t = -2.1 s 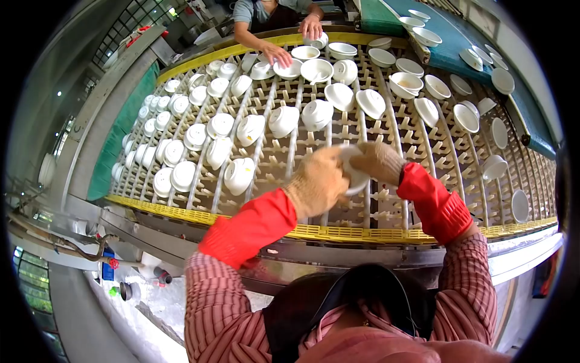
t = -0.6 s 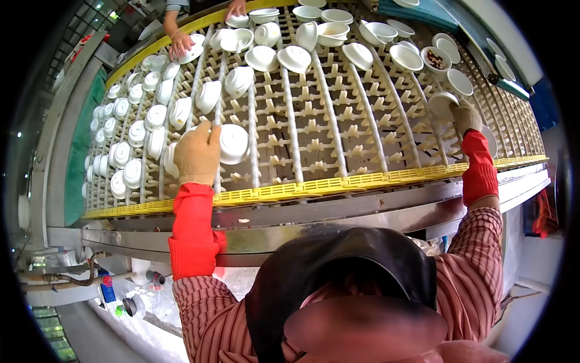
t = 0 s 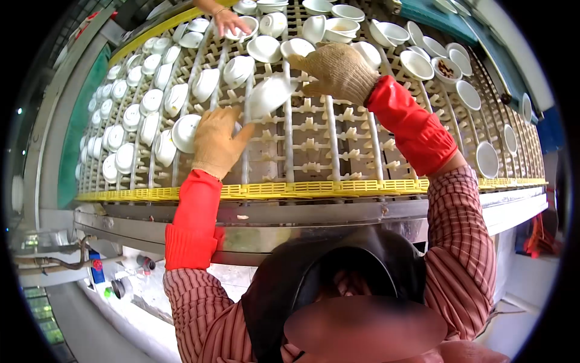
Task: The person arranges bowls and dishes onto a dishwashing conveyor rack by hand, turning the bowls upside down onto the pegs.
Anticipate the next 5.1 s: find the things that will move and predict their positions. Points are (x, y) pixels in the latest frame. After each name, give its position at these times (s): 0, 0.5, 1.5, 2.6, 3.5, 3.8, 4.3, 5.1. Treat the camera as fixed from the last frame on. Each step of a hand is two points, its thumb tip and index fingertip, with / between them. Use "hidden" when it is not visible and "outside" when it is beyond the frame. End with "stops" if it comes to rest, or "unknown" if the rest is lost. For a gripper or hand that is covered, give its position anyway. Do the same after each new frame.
white bowl: (270, 95) (271, 109) (276, 121) (272, 126) (272, 126) (304, 138) (315, 130) (332, 133)
white bowl: (342, 31) (343, 54) (341, 130) (311, 92) stops
white bowl: hidden (317, 29) (317, 82) (349, 87) stops
white bowl with food scraps: (446, 69) (446, 69) (446, 69) (446, 69) (448, 93) (422, 87) (387, 99) (387, 99)
white bowl: hidden hidden hidden hidden (401, 38) (401, 38) (395, 37) (431, 123)
left hand: (250, 129)/(239, 112) (274, 129)/(257, 103) (290, 141)/(279, 111) (277, 75)/(259, 75) (307, 41)/(317, 25) (328, 155)/(326, 123) (340, 140)/(332, 112) (431, 168)/(443, 135)
right hand: (307, 83)/(301, 59) (318, 30)/(331, 11) (328, 72)/(327, 57) (388, 59)/(387, 58) (442, 100)/(446, 101) (431, 86)/(426, 77) (402, 56)/(409, 45) (438, 116)/(436, 99)

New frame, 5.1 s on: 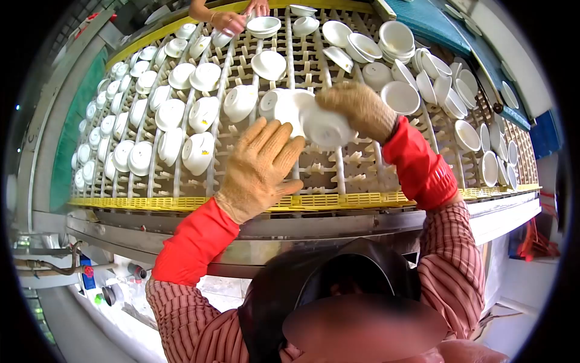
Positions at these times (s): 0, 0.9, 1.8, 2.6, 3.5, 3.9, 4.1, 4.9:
white bowl with food scraps: (279, 107) (230, 158) (225, 154) (225, 154) (225, 154) (225, 154) (225, 154) hidden
white bowl: (326, 125) (279, 106) stops
white bowl: (400, 97) (401, 118) (316, 133) (310, 134) stops
white bowl: hidden (410, 80) (404, 74) (361, 114) (361, 114) (366, 110) stops
white bowl: (424, 165) (424, 165) (424, 165) (419, 159) (371, 163) stops
white bowl: hidden hidden hidden hidden (442, 96) (431, 87) (431, 86) (416, 120)
left hand: (296, 181)/(301, 139) (229, 122)/(234, 130) (331, 163)/(321, 144) (422, 178)/(416, 175) (289, 140)/(265, 133) (378, 131)/(356, 101) (376, 127)/(354, 93) (411, 130)/(403, 105)
right hand: (319, 116)/(319, 96) (402, 104)/(402, 113) (389, 88)/(397, 80) (412, 82)/(418, 66) (417, 115)/(415, 102) (421, 100)/(427, 87) (417, 92)/(423, 97) (442, 114)/(448, 112)

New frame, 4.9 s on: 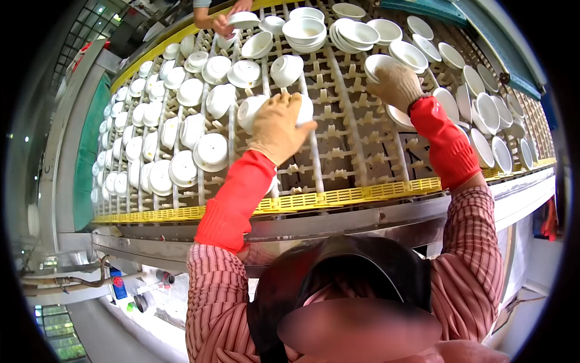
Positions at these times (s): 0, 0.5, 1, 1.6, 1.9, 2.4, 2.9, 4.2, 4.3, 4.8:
white bowl: (382, 69) (329, 73) (325, 70) (325, 70) (325, 70) (325, 70) (325, 70) hidden hidden hidden
white bowl: hidden (347, 142) (355, 133) (331, 120) (331, 120) (337, 109) (324, 107) hidden hidden hidden
white bowl: hidden hidden (409, 109) (365, 90) stops
white bowl: hidden hidden (363, 36) (363, 36) (356, 34) (419, 115) (348, 149) (348, 149) (348, 149) hidden
white bowl: hidden hidden hidden hidden hidden (420, 62) (407, 59) (378, 146) stops
left hand: (310, 120)/(296, 94) (318, 149)/(323, 108) (368, 122)/(363, 120) (314, 102)/(312, 101) (307, 99)/(305, 98) (369, 133)/(369, 114) (393, 86)/(386, 73) (290, 142)/(276, 134) (332, 139)/(323, 121) (367, 147)/(346, 121)
right hand: (372, 86)/(384, 81) (331, 67)/(325, 43) (401, 130)/(403, 110) (368, 54)/(375, 31) (350, 54)/(361, 47) (414, 115)/(404, 102) (406, 71)/(411, 56) (398, 133)/(385, 117) (415, 149)/(403, 125) (423, 174)/(414, 143)

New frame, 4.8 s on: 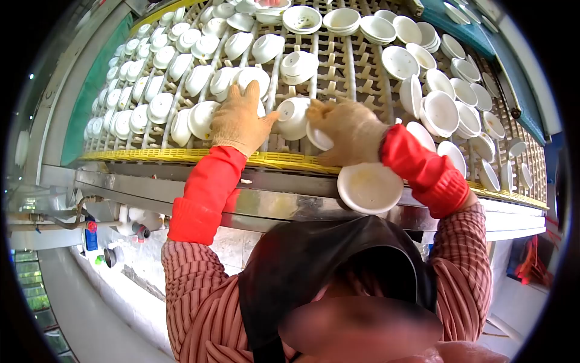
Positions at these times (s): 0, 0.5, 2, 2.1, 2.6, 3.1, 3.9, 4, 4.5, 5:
shallow white dish: hidden (385, 149) (385, 149) (385, 149) (385, 149) (353, 122) (319, 89) stops
white bowl: hidden hidden (407, 60) (405, 70) (388, 93) (388, 93) (385, 94) stops
white bowl: hidden hidden hidden hidden (450, 115) (446, 134) (445, 79) (422, 71) (409, 71) (409, 71)
white bowl: hidden hidden hidden hidden (444, 89) (444, 89) (444, 89) (444, 89) (441, 95) (433, 97)
left hand: (270, 114)/(252, 89) (262, 114)/(271, 96) (339, 48)/(329, 36) (345, 46)/(332, 36) (358, 121)/(367, 102) (354, 106)/(355, 99) (399, 85)/(393, 69) (398, 77)/(386, 64) (401, 92)/(391, 74) (411, 152)/(410, 150)
right hand: (325, 150)/(324, 118) (360, 36)/(364, 29) (398, 72)/(399, 67) (406, 65)/(400, 56) (429, 130)/(433, 111) (438, 131)/(433, 120) (452, 73)/(453, 58) (439, 68)/(435, 54) (440, 89)/(437, 88) (451, 107)/(455, 96)

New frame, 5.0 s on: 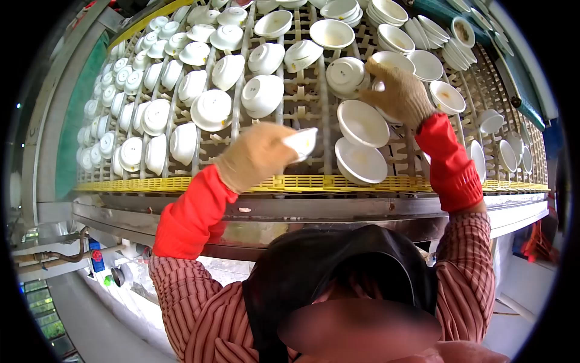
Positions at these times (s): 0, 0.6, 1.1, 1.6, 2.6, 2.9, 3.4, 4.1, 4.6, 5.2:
shallow white dish: (297, 143) (253, 140) hidden hidden hidden hidden hidden hidden hidden hidden
white bowl: (391, 65) (373, 76) (313, 100) (313, 100) (313, 100) (313, 100) (313, 100) (313, 100) hidden hidden
white bowl: (361, 162) (361, 162) (361, 162) (361, 162) (361, 162) (361, 162) (366, 160) (328, 141) hidden hidden
white bowl: hidden hidden (393, 101) (393, 101) (393, 101) (393, 101) (385, 100) (401, 113) stops
white bowl: hidden hidden hidden hidden (439, 166) (439, 166) (439, 166) (439, 166) (444, 157) (450, 148)
left hand: (285, 156)/(288, 153) (272, 68)/(267, 56) (344, 50)/(338, 43) (337, 36)/(334, 38) (284, 37)/(289, 18) (308, 120)/(303, 121) (375, 168)/(370, 145) (348, 111)/(323, 98) (329, 92)/(316, 84) (382, 108)/(367, 98)
right hand: (365, 82)/(374, 67) (385, 72)/(377, 53) (346, 145)/(350, 110) (402, 114)/(396, 115) (407, 74)/(406, 74) (431, 59)/(430, 47) (391, 127)/(387, 108) (424, 125)/(425, 92) (423, 158)/(410, 140) (453, 148)/(449, 134)

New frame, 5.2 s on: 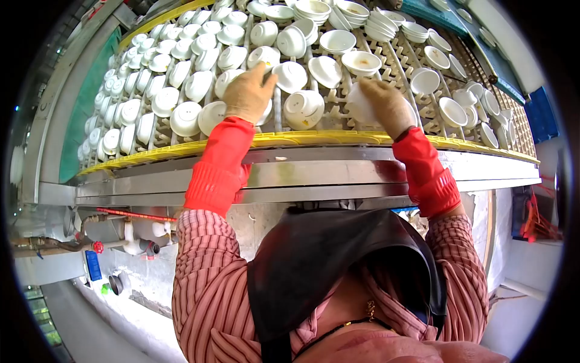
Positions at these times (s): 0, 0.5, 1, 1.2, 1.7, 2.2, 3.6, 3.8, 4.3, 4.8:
white bowl: (364, 103) (339, 102) (339, 102) (339, 102) (339, 102) (339, 102) (339, 102) (339, 102) hidden hidden
left hand: (275, 76)/(264, 71) (301, 70)/(281, 62) (321, 37)/(302, 37) (346, 45)/(323, 46) (368, 57)/(370, 47) (334, 59)/(322, 52) (362, 26)/(344, 30) (353, 12)/(335, 13) (371, 20)/(361, 16) (468, 70)/(463, 66)
right hand: (355, 96)/(356, 87) (372, 87)/(379, 61) (334, 54)/(339, 52) (363, 68)/(374, 72) (435, 90)/(431, 98) (387, 49)/(387, 52) (430, 90)/(437, 74) (438, 107)/(443, 91) (433, 109)/(433, 99) (444, 119)/(442, 95)

